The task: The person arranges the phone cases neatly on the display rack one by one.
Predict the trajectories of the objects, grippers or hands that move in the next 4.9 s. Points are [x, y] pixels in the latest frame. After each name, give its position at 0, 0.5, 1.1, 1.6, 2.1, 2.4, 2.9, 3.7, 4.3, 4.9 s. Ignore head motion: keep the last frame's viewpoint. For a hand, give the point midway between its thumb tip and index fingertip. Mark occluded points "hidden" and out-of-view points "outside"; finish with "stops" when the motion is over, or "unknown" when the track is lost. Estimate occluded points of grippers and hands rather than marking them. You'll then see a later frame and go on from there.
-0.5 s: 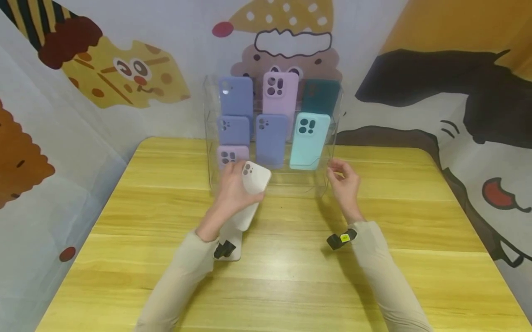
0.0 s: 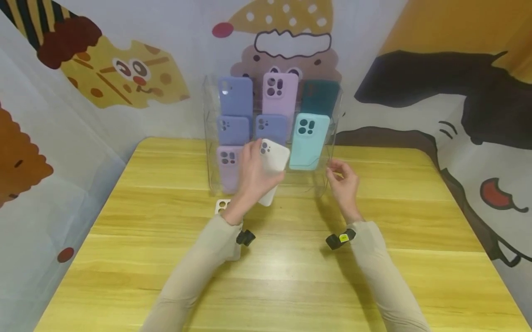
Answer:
white phone case with small two-lens cutout: [269, 172] [275, 158] [275, 164] [275, 169] stops
left hand: [273, 156] [278, 141] [276, 148] [276, 154] [274, 157] [272, 161] [269, 172] [240, 206] [233, 212] [235, 216]

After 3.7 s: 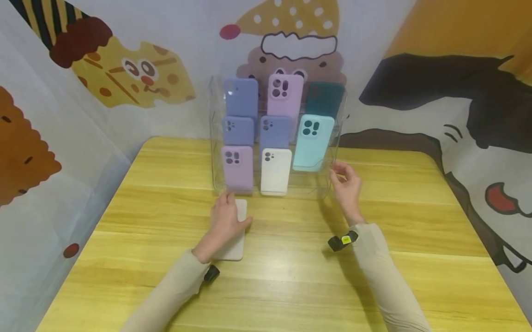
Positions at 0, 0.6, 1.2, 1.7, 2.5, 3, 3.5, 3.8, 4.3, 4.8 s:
cream phone case with large camera cutouts: [229, 230] [230, 230] [229, 231] [234, 231] [272, 221] [297, 200] [312, 171] [318, 159] [319, 159] [317, 167]
left hand: [243, 206] [236, 212] [238, 215] [243, 217] [280, 202] [304, 181] [317, 152] [323, 143] [325, 144] [322, 151]

